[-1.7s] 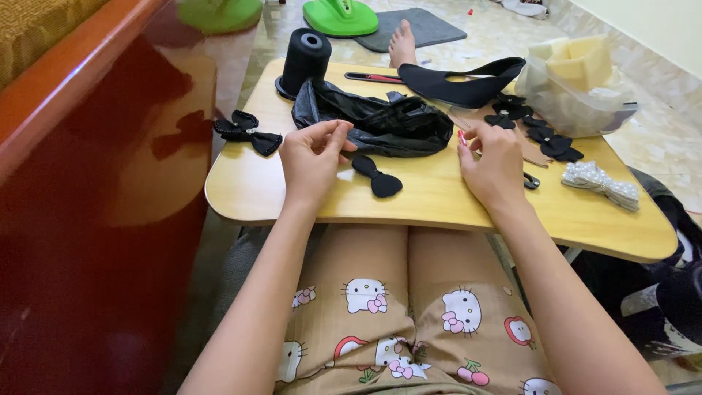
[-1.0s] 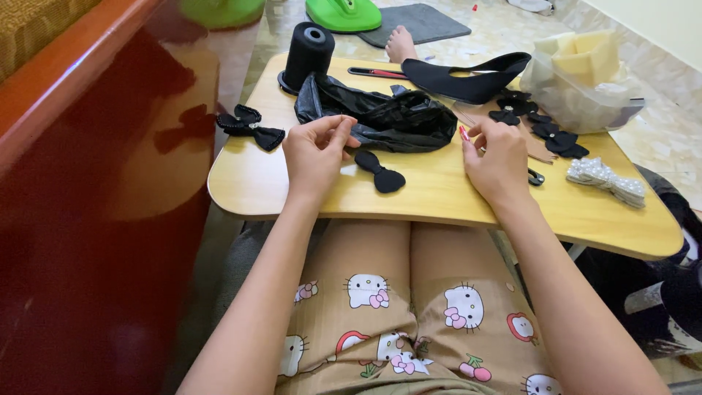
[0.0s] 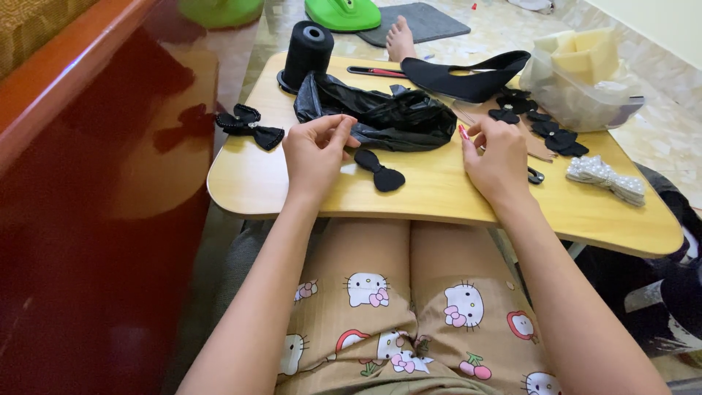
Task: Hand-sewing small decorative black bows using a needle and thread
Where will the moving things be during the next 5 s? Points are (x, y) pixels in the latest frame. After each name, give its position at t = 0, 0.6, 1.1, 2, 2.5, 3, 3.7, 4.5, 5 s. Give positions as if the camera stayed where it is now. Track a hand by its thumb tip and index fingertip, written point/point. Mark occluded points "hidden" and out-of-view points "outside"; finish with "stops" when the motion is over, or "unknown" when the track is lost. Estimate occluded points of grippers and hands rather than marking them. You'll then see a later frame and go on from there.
small red sewing tool: (464, 133) (463, 132) (464, 133) (464, 133) (464, 134) (464, 133) (485, 116) (422, 121) hidden
left hand: (349, 123)/(355, 117) (349, 124)/(357, 118) (350, 125)/(357, 119) (350, 124)/(357, 118) (352, 125)/(357, 118) (351, 124)/(357, 119) (352, 125)/(358, 119) (353, 131)/(359, 125) (358, 139)/(359, 130)
right hand: (464, 144)/(469, 137) (465, 144)/(469, 137) (466, 144)/(469, 137) (465, 143)/(469, 137) (465, 143)/(470, 136) (465, 144)/(470, 137) (494, 133)/(496, 124) (412, 140)/(401, 135) (469, 132)/(461, 139)

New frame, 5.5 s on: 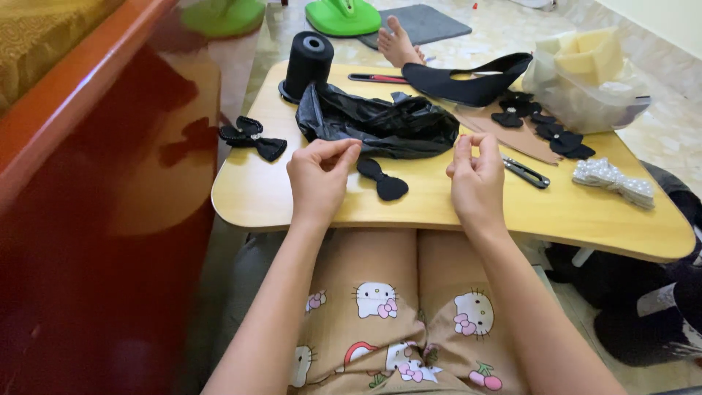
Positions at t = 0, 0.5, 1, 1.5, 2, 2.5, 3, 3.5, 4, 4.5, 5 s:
thin sewing needle: hidden hidden hidden hidden hidden hidden (404, 185) (396, 209) (430, 182) (417, 180) hidden
left hand: (358, 148)/(356, 138) (381, 163)/(371, 147) (408, 173)/(400, 154) (419, 174)/(409, 157) (421, 176)/(411, 160) (412, 184)/(409, 173) (414, 201)/(415, 187) (406, 177)/(406, 176) (366, 176)/(392, 157) (360, 182)/(369, 168) (371, 165)/(368, 146)
right hand: (468, 139)/(458, 144) (406, 152)/(395, 156) (412, 167)/(406, 160) (419, 175)/(412, 172) (420, 178)/(411, 175) (421, 180)/(409, 178) (419, 188)/(411, 185) (411, 185)/(404, 184) (446, 172)/(440, 170) (431, 169)/(429, 161) (440, 153)/(430, 183)

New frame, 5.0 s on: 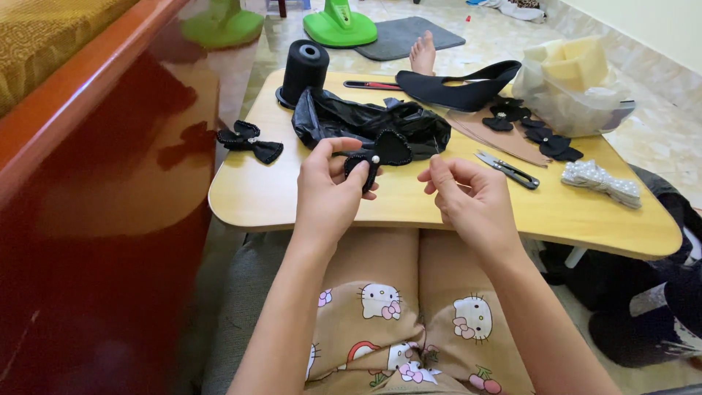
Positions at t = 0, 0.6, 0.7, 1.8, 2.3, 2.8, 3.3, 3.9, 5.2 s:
black fabric bow with pearl: (375, 158) (350, 149) (344, 147) (364, 154) (404, 172) (409, 175) (410, 181) (415, 181) (409, 185)
left hand: (365, 166)/(361, 147) (342, 167)/(339, 146) (338, 167)/(334, 147) (354, 172)/(353, 155) (397, 193)/(391, 167) (406, 188)/(393, 169) (413, 198)/(401, 180) (414, 202)/(399, 179) (409, 184)/(394, 164)
right hand: (431, 153)/(422, 182) (430, 159)/(419, 181) (429, 157)/(418, 181) (429, 161)/(417, 179) (435, 157)/(430, 169) (443, 161)/(432, 170) (445, 165)/(435, 173) (451, 165)/(441, 171) (440, 170)/(433, 173)

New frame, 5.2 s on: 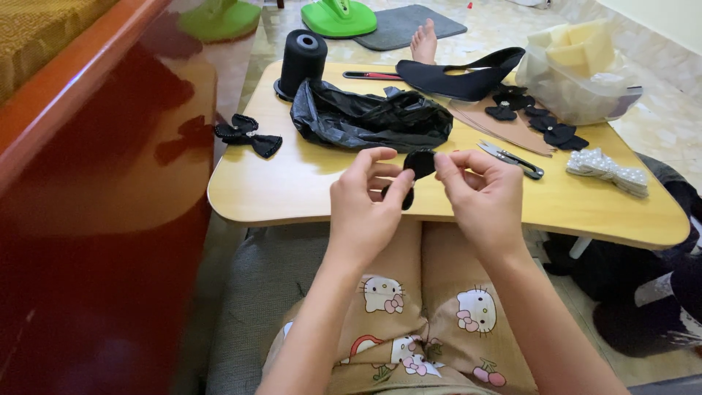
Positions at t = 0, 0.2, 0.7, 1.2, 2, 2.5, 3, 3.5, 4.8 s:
black fabric bow with pearl: (410, 176) (397, 188) (349, 180) (323, 162) (281, 134) stops
black plastic bag: (372, 117) (372, 117) (372, 117) (372, 117) (448, 107) (453, 56) stops
small red sewing tool: hidden hidden hidden hidden hidden (422, 94) (405, 94) (392, 95) (374, 106)
thin sewing needle: hidden hidden hidden hidden hidden hidden hidden (382, 72) (366, 84)
left hand: (410, 175)/(395, 155) (398, 163)/(399, 162) (343, 159)/(342, 161) (284, 121)/(270, 107) (428, 120)/(433, 124) (360, 87)/(371, 95) (353, 78)/(361, 88) (359, 107)/(355, 116) (271, 29)/(282, 55)
right hand: (441, 160)/(434, 163) (427, 162)/(417, 171) (429, 141)/(418, 160) (429, 139)/(423, 159) (440, 137)/(432, 157) (409, 99)/(402, 105) (391, 77)/(387, 78) (373, 87)/(369, 87) (357, 97)/(353, 100)

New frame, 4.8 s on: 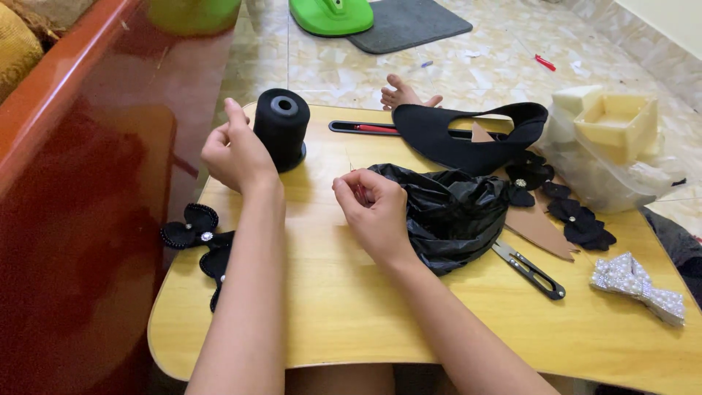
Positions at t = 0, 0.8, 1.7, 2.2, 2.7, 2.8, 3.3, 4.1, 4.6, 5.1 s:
small red sewing tool: (360, 194) (362, 193) hidden hidden hidden hidden (447, 217) (437, 193) hidden hidden
left hand: (231, 98)/(248, 120) (239, 87)/(245, 99) (404, 172)/(396, 188) (441, 163)/(463, 172) (543, 280)/(556, 300) (513, 277)/(520, 292) (304, 192)/(303, 211) (271, 166)/(267, 179) (270, 179)/(264, 193) (387, 298)/(376, 298)
right hand: (339, 182)/(334, 187) (339, 182)/(334, 187) (412, 139)/(402, 139) (441, 187)/(435, 182) (481, 227)/(466, 224) (476, 234)/(461, 233) (422, 214)/(418, 206) (420, 206)/(413, 199) (414, 213)/(408, 209) (389, 283)/(368, 268)

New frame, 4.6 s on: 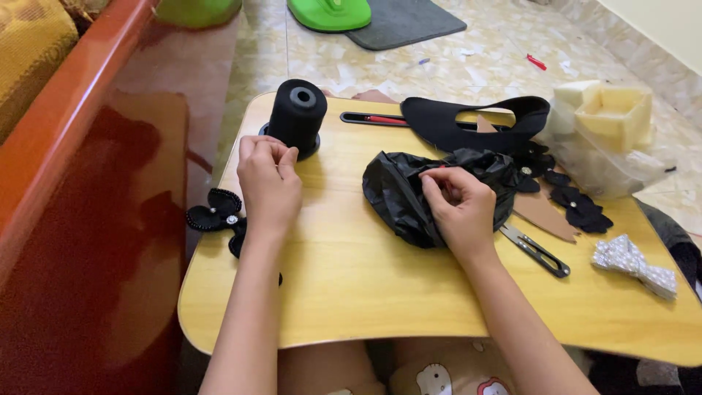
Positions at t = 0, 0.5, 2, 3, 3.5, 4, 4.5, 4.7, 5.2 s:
small red sewing tool: hidden hidden (433, 342) (427, 311) (429, 311) (430, 310) (431, 309) (435, 305) (436, 291)
thin sewing needle: hidden hidden (389, 322) (397, 318) (421, 280) (416, 276) (412, 272) (420, 270) (428, 276)
left hand: (290, 147)/(284, 161) (410, 249)/(401, 248) (389, 290)/(381, 287) (387, 303)/(381, 303) (395, 305)/(397, 307) (387, 323)/(412, 316) (399, 311)/(403, 327) (408, 316)/(408, 324) (404, 324)/(413, 324)
right hand: (427, 180)/(422, 176) (414, 232)/(394, 221) (395, 345)/(392, 334) (405, 319)/(400, 320) (417, 298)/(404, 311) (404, 296)/(394, 306) (404, 299)/(401, 308) (413, 294)/(409, 303) (417, 302)/(419, 310)

